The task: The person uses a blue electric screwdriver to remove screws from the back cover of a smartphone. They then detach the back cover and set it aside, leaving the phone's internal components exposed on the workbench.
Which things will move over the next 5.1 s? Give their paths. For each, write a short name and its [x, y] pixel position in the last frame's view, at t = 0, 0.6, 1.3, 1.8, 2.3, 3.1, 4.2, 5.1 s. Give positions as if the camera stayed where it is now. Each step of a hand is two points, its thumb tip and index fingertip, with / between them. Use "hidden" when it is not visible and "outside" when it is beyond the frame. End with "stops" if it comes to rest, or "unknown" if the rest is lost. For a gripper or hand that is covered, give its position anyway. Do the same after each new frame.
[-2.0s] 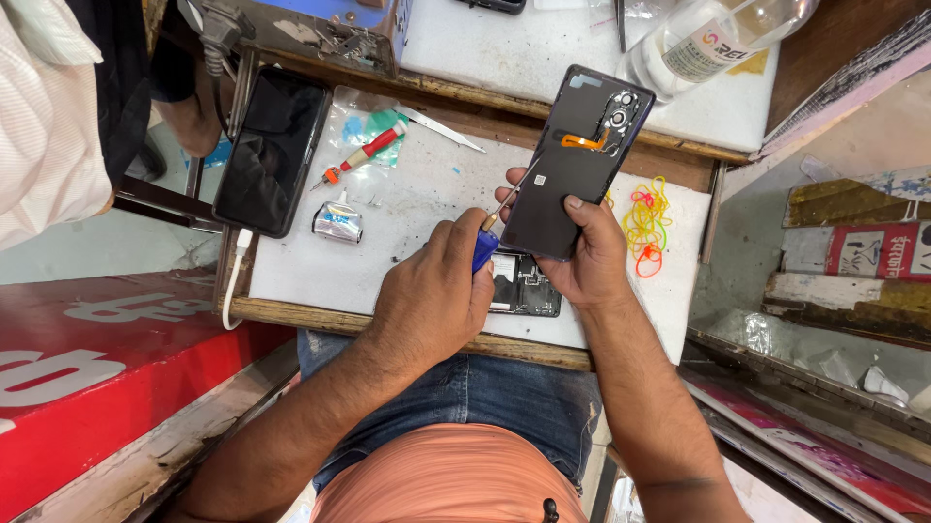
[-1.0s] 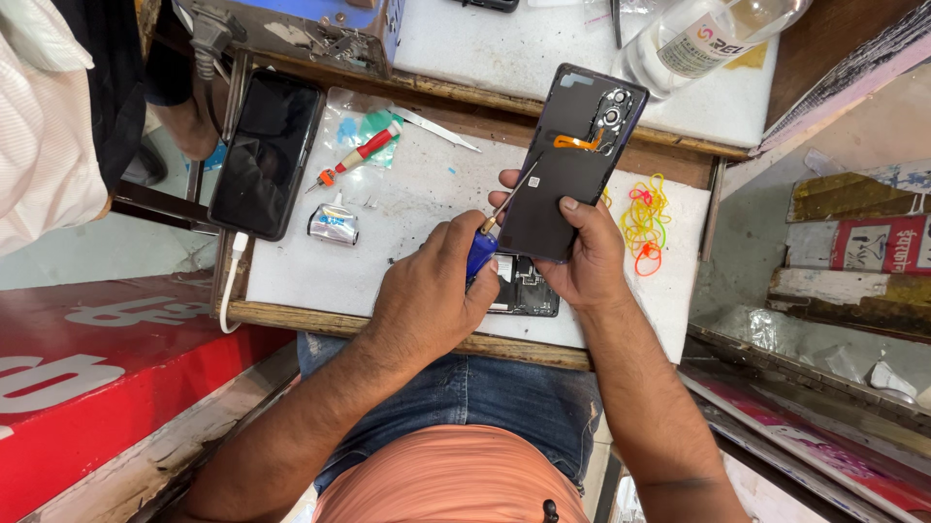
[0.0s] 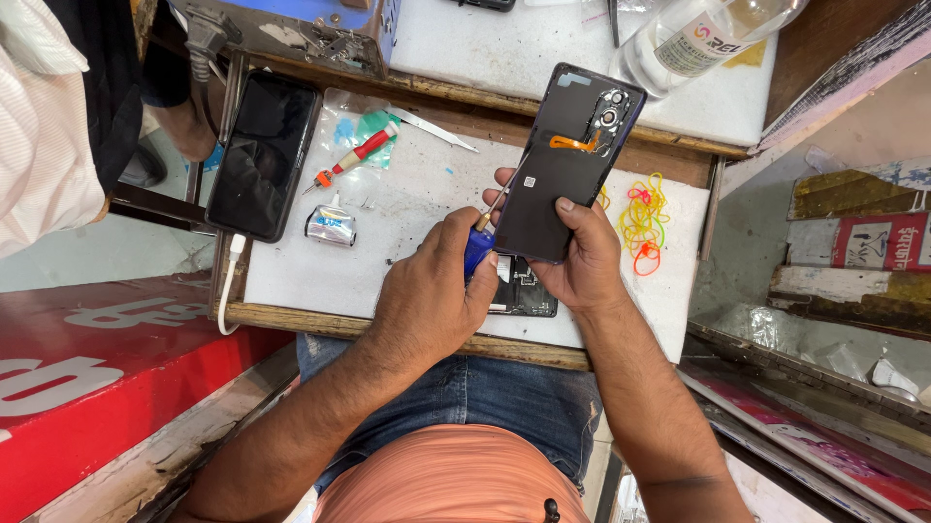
blue electric screwdriver: [477, 247] [475, 252] [475, 254] [474, 242] [475, 240] [427, 241] [471, 390] [386, 306]
phone back cover with orange flex cable: [569, 163] [570, 164] [571, 163] [563, 166] [562, 168] [549, 171] [480, 179] [480, 179]
left hand: [490, 261]/[469, 210] [490, 266]/[469, 214] [488, 266]/[468, 215] [488, 257]/[465, 205] [488, 256]/[465, 204] [451, 252]/[428, 201] [474, 427]/[493, 363] [407, 329]/[407, 261]
right hand: [562, 200]/[524, 166] [563, 202]/[526, 164] [564, 200]/[528, 162] [556, 203]/[522, 164] [555, 204]/[525, 163] [553, 200]/[530, 167] [584, 369]/[585, 365] [691, 258]/[707, 235]

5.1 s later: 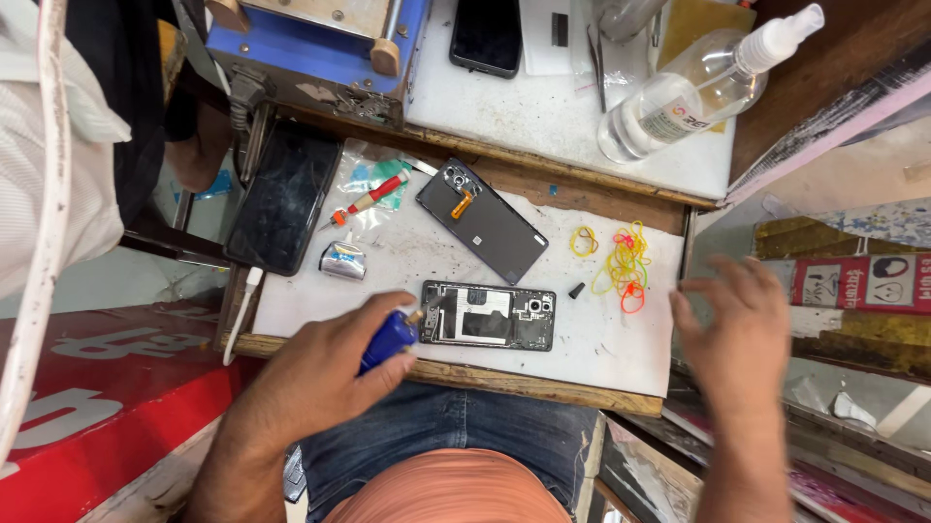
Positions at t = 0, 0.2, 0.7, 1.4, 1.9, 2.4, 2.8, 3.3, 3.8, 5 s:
blue electric screwdriver: [390, 338] [374, 310] [380, 280] [440, 252] [435, 270] [507, 331] [521, 340] [526, 341] [528, 339] [507, 315]
phone back cover with orange flex cable: [482, 221] [482, 221] [484, 225] [538, 238] [590, 235] [605, 251] [610, 255] [612, 253] [613, 253] [607, 244]
left hand: [411, 361]/[411, 295] [404, 327]/[387, 281] [408, 292]/[393, 246] [457, 256]/[468, 215] [455, 278]/[447, 232] [526, 340]/[520, 303] [540, 349]/[537, 317] [545, 352]/[543, 319] [545, 350]/[544, 318] [523, 326]/[514, 291]
right hand: [670, 296]/[683, 276] [539, 266]/[556, 223] [511, 254]/[524, 195] [598, 263]/[577, 207] [571, 252]/[547, 218] [587, 267]/[566, 218] [592, 270]/[567, 223] [600, 268]/[575, 221] [600, 268]/[572, 222] [602, 262]/[562, 238]

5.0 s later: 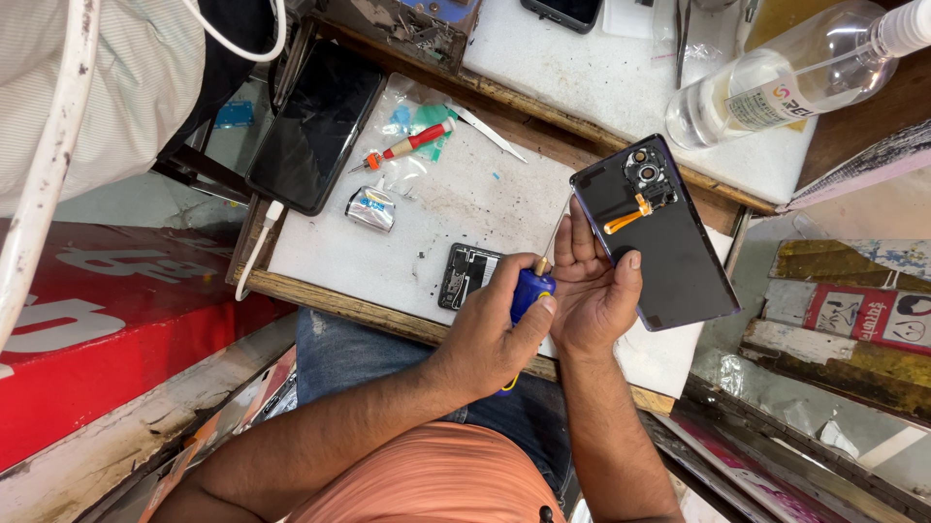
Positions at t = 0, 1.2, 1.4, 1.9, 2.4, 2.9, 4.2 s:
blue electric screwdriver: [531, 292] [493, 287] [489, 281] [486, 277] [475, 280] [470, 286] [462, 281]
phone back cover with orange flex cable: [655, 234] [644, 227] [636, 227] stops
left hand: [548, 307]/[541, 268] [513, 305]/[503, 254] [506, 298]/[497, 246] [505, 294]/[495, 241] [492, 297]/[481, 244] [483, 302]/[471, 250] [472, 299]/[460, 243]

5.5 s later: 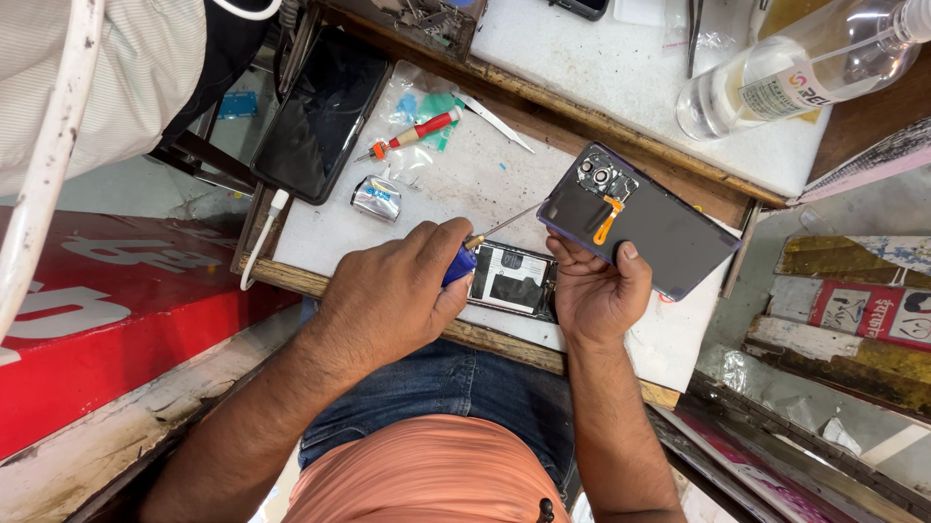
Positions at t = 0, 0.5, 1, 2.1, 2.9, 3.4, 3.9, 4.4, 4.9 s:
blue electric screwdriver: [458, 263] [453, 263] [458, 251] [465, 238] [462, 236] [453, 244] stops
left hand: [468, 283]/[460, 224] [461, 286]/[458, 223] [465, 273]/[460, 210] [476, 255]/[469, 192] [474, 256]/[466, 193] [464, 266]/[456, 202] [464, 263]/[462, 199] stops
right hand: [630, 245]/[597, 212] [628, 246]/[599, 213] [621, 249]/[591, 216] [614, 253]/[584, 223] stops

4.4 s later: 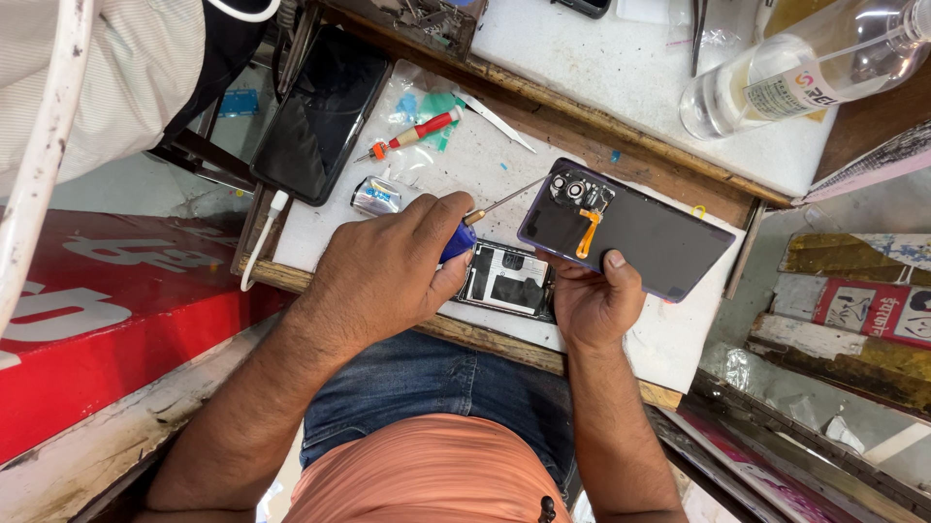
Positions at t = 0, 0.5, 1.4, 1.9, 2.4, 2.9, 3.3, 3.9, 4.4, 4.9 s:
blue electric screwdriver: [458, 241] [455, 239] [459, 238] [457, 234] [458, 233] [459, 232] [436, 235] [422, 273] [474, 388] [413, 370]
phone back cover with orange flex cable: [626, 231] [623, 228] [622, 231] [622, 231] [621, 229] [611, 228] [592, 212] [553, 206] stops
left hand: [465, 261]/[462, 197] [464, 258]/[459, 194] [470, 256]/[458, 194] [467, 251]/[457, 191] [466, 253]/[459, 189] [467, 250]/[464, 186] [454, 254]/[444, 193] [444, 290]/[435, 231] [480, 425]/[503, 369] [421, 404]/[443, 360]
right hand: [613, 255]/[588, 222] [611, 254]/[585, 220] [608, 257]/[592, 217] [607, 256]/[589, 217] [608, 255]/[587, 217] [603, 252]/[580, 217] [589, 233]/[563, 210] [569, 225]/[529, 223] [560, 388]/[566, 367] [733, 423]/[744, 420]

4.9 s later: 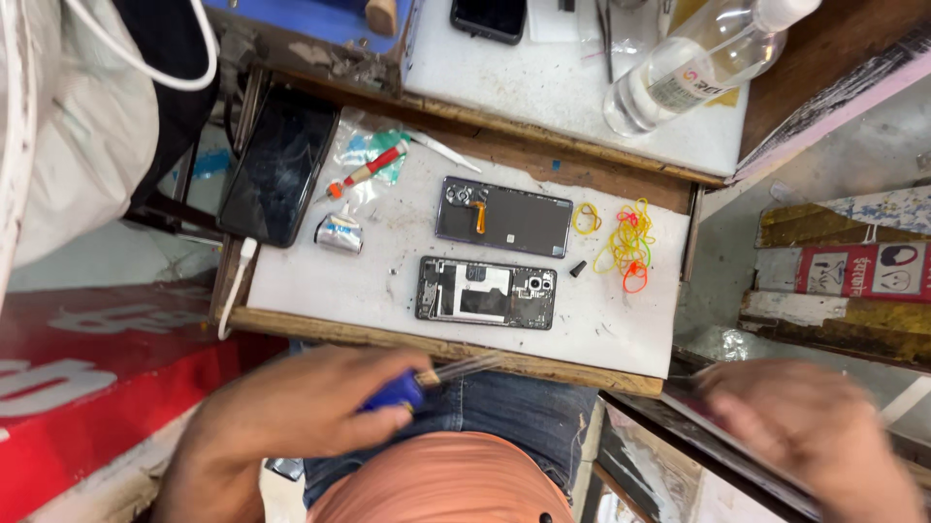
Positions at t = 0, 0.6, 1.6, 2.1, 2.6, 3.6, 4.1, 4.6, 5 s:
blue electric screwdriver: [396, 392] [405, 245] [414, 255] [414, 260] [397, 268] [427, 280] [479, 347] [485, 334] [483, 332]
phone back cover with orange flex cable: [503, 218] [503, 218] [508, 217] [513, 199] [594, 207] [696, 221] [674, 221] [672, 227] [667, 227]
left hand: [406, 423]/[424, 379] [430, 237]/[420, 210] [434, 237]/[437, 221] [431, 240]/[443, 231] [414, 261]/[421, 231] [448, 290]/[448, 240] [494, 364]/[486, 312] [496, 352]/[481, 294] [491, 348]/[477, 291]
right hand: [708, 397]/[719, 393] [631, 283]/[644, 252] [569, 235]/[597, 201] [550, 214]/[556, 193] [650, 186]/[629, 179] [778, 223]/[712, 167] [753, 238]/[673, 179] [754, 249]/[672, 186] [753, 240]/[673, 188]

